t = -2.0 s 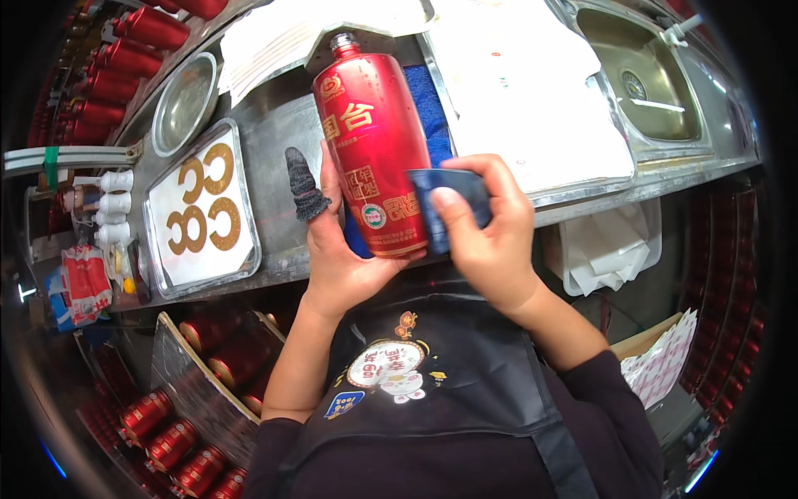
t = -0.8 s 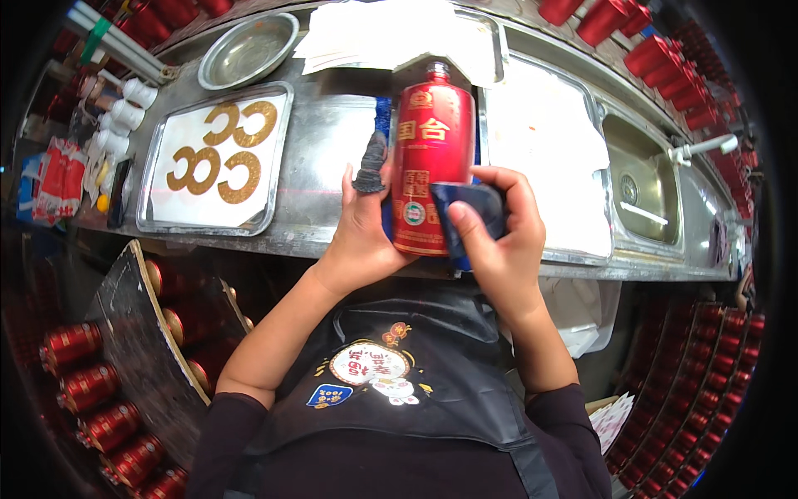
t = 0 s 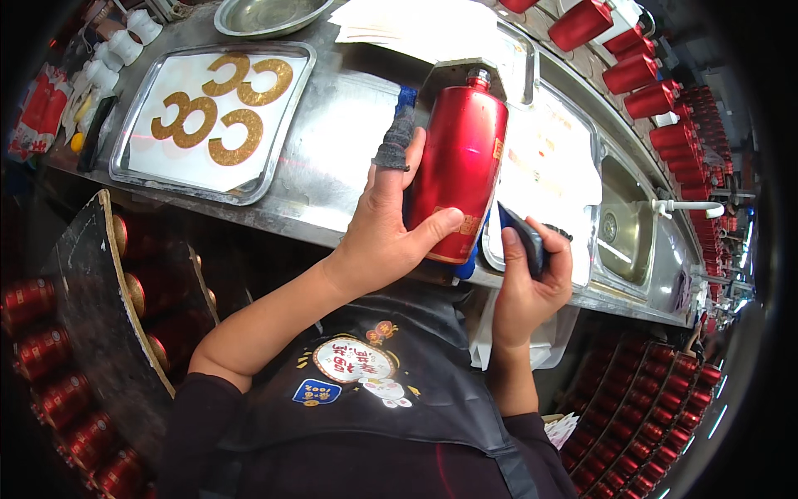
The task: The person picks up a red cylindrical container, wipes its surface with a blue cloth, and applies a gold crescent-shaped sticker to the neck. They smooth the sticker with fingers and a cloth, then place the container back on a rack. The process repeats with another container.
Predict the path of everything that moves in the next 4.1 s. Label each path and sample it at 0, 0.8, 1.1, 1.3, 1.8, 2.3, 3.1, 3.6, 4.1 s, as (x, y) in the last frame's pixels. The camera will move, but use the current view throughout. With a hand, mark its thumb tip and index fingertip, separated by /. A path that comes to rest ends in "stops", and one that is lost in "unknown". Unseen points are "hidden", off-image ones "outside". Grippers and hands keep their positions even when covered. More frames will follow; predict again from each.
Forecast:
red bottle with gold lettering: (458, 168) (461, 165) (463, 159) (461, 170) (457, 169) (449, 168) (440, 167) (436, 164) (457, 167)
dark blue squeegee pad: (522, 240) (407, 258) (435, 255) (525, 147) (436, 294) (464, 267) (473, 255) (489, 244) (487, 243)
left hand: (455, 219)/(411, 129) (396, 175)/(385, 115) (390, 188)/(384, 128) (399, 222)/(390, 128) (447, 270)/(441, 155) (425, 267)/(408, 150) (432, 265)/(410, 158) (433, 280)/(407, 170) (441, 188)/(440, 135)
right hand: (508, 231)/(527, 225) (421, 271)/(403, 245) (436, 252)/(431, 230) (505, 139)/(523, 126) (446, 290)/(453, 281) (461, 246)/(469, 236) (457, 254)/(470, 238) (481, 237)/(489, 234) (480, 228)/(491, 227)

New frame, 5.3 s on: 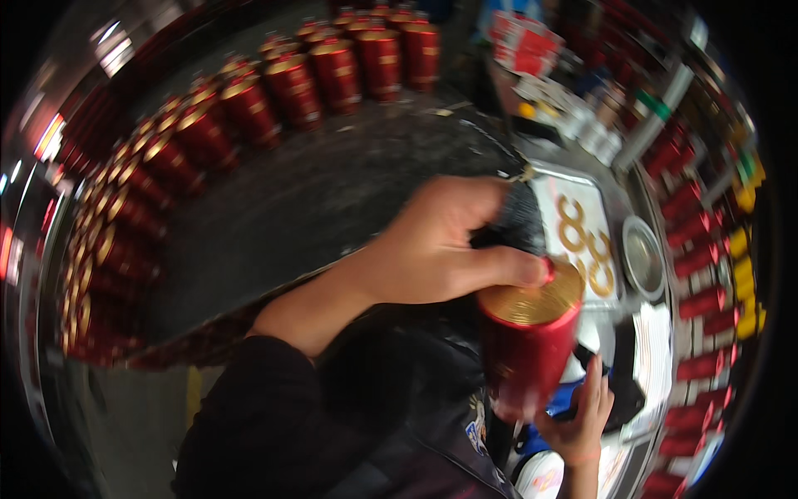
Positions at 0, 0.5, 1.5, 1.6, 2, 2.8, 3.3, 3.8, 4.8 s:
red bottle with gold lettering: (529, 334) (128, 280) hidden hidden hidden hidden hidden hidden hidden
plain red bottle: hidden hidden (720, 299) (720, 299) (702, 311) (636, 308) (634, 345) (616, 355) (622, 345)
gold crescent sticker: (598, 247) (598, 247) (598, 247) (598, 247) (598, 247) (598, 247) (598, 247) (598, 247) (567, 186)
left hand: (537, 279)/(537, 239) (94, 248)/(85, 265) (641, 231)/(637, 216) (691, 264)/(685, 259) (725, 304)/(719, 290) (654, 229)/(654, 250) (635, 359)/(631, 326) (586, 242)/(587, 221) (561, 164)/(565, 152)
right hand: (544, 406)/(587, 357) (548, 357)/(569, 297) (560, 452)/(601, 421) (559, 462)/(597, 445) (528, 486)/(550, 487) (559, 431)/(593, 421) (574, 362)/(621, 370) (587, 366)/(626, 364) (588, 358)/(627, 355)

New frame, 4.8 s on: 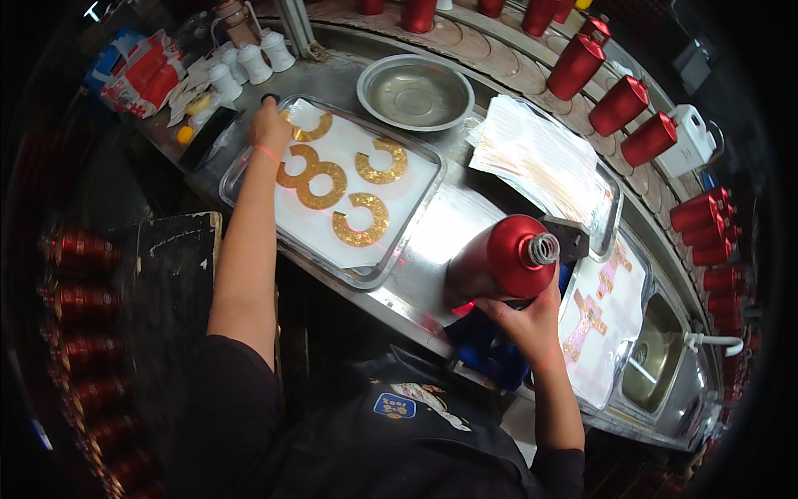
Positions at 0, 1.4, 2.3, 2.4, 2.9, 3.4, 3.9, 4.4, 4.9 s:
plain red bottle: (503, 262) (523, 272) stops
gold crescent sticker: (308, 124) (516, 352) (531, 287) (528, 280) (526, 280) (523, 281) stops
metal tweezers: hidden (461, 415) (542, 358) (545, 349) (540, 349) (532, 346) stops
left hand: (280, 120)/(271, 106) (519, 362)/(517, 308) (507, 297)/(495, 273) (508, 285)/(494, 260) (507, 267)/(488, 205) (521, 283)/(513, 219) (517, 283)/(511, 219) (519, 287)/(511, 221) (532, 297)/(515, 225)
right hand: (479, 306)/(525, 240) (461, 369)/(458, 321) (557, 299)/(588, 250) (556, 288)/(587, 235) (557, 288)/(590, 232) (547, 284)/(591, 231) (549, 284)/(587, 230) stops

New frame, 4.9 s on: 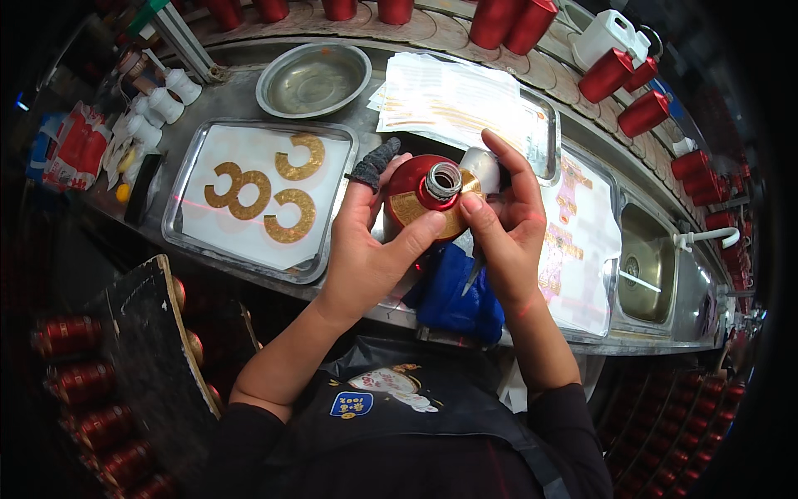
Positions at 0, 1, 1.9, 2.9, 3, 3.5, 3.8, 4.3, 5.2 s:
plain red bottle: (425, 203) (433, 205) (416, 204) (411, 203) (412, 203) (415, 203) (418, 202) (419, 213) (418, 224)
gold crescent sticker: (438, 217) (440, 216) (424, 212) (413, 210) (413, 210) (418, 204) (419, 202) (419, 218) (420, 229)
metal tweezers: (473, 276) (477, 275) (472, 262) (480, 273) (481, 272) (488, 267) (482, 255) (484, 277) (493, 273)
left hand: (444, 222)/(407, 160) (423, 240)/(408, 200) (441, 243)/(385, 177) (432, 251)/(412, 166) (433, 251)/(413, 166) (441, 213)/(419, 158) (444, 208)/(416, 151) (436, 231)/(424, 154) (430, 249)/(440, 163)
right hand: (463, 198)/(487, 137) (457, 206)/(487, 138) (455, 187)/(468, 126) (465, 231)/(460, 210) (466, 227)/(462, 206) (469, 184)/(466, 129) (450, 186)/(461, 121) (460, 207)/(473, 144) (480, 203)/(489, 155)

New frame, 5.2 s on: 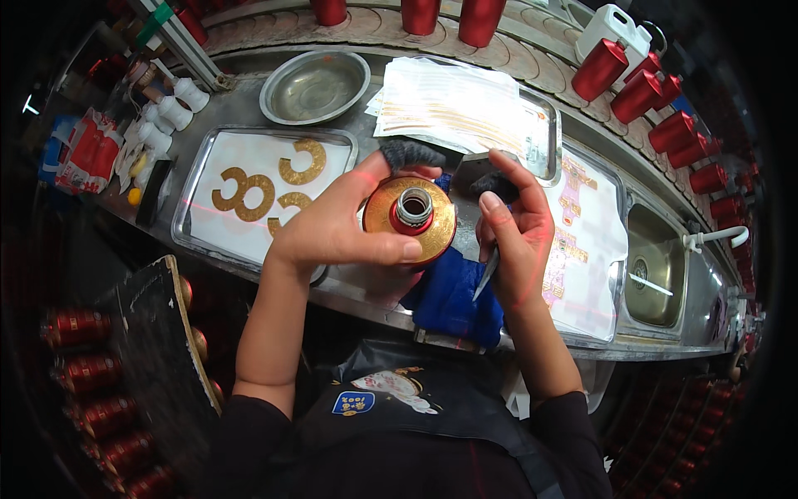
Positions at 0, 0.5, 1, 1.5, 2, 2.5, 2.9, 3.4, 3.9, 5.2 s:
dark blue squeegee pad: hidden hidden hidden hidden hidden hidden (468, 257) (488, 209) (499, 201) (428, 280)
gold crescent sticker: (409, 228) (406, 231) (406, 231) (406, 231) (407, 229) (410, 230) (408, 230) (409, 231) (413, 232) (428, 226)
metal tweezers: (486, 273) (481, 286) (476, 300) (471, 293) (483, 285) (496, 245) hidden hidden hidden hidden
left hand: (417, 247)/(430, 164) (426, 248)/(418, 175) (427, 249)/(417, 178) (429, 239)/(419, 184) (430, 235)/(420, 185) (430, 247)/(418, 183) (411, 241)/(407, 178) (411, 243)/(409, 181) (427, 274)/(413, 187) (458, 249)/(411, 188)
right hand: (470, 202)/(480, 155) (432, 242)/(443, 185) (438, 239)/(443, 183) (438, 227)/(436, 180) (446, 215)/(437, 176) (491, 184)/(467, 177) (454, 252)/(475, 223) (477, 193)/(494, 173) (482, 210)/(499, 189) (456, 288)/(439, 283)

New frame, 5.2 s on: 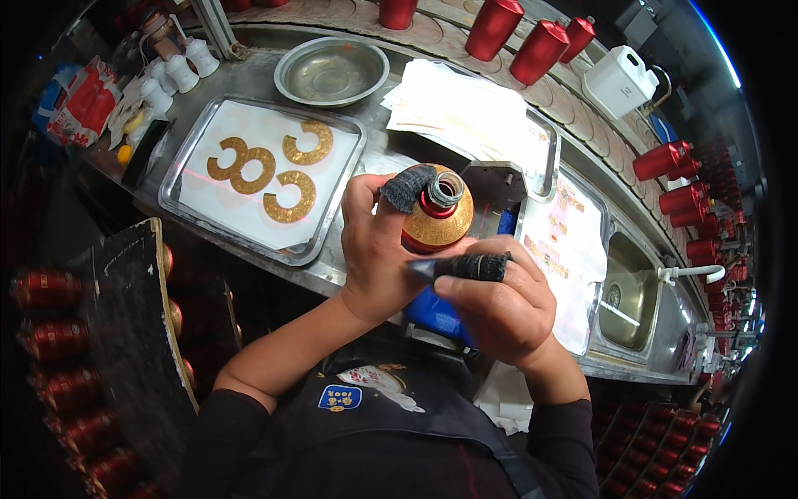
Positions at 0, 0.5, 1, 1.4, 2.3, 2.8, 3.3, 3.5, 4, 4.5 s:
plain red bottle: (433, 215) (430, 212) (434, 218) (432, 215) (424, 215) (411, 215) (405, 211) (413, 211) (416, 219) (421, 219)
dark blue squeegee pad: (439, 268) (467, 237) (453, 242) (449, 242) (434, 250) (448, 281) (473, 180) (501, 199) (478, 179) (485, 183)
gold crescent sticker: (436, 220) (431, 214) (434, 220) (436, 218) (428, 218) (412, 220) (404, 217) (412, 216) (415, 226) (423, 223)
left hand: (460, 246)/(427, 180) (428, 240)/(431, 174) (447, 256)/(432, 177) (440, 255)/(420, 173) (434, 249)/(420, 183) (435, 252)/(403, 186) (407, 258)/(412, 182) (416, 274)/(407, 161) (415, 270)/(428, 176) (425, 271)/(427, 173)
right hand: (463, 280)/(453, 271) (468, 250)/(478, 250) (451, 258)/(463, 253) (456, 259)/(459, 251) (437, 281)/(428, 271) (446, 274)/(458, 264) (464, 174)/(474, 161) (489, 181)/(499, 167) (468, 174)/(477, 159) (477, 178)/(485, 161)

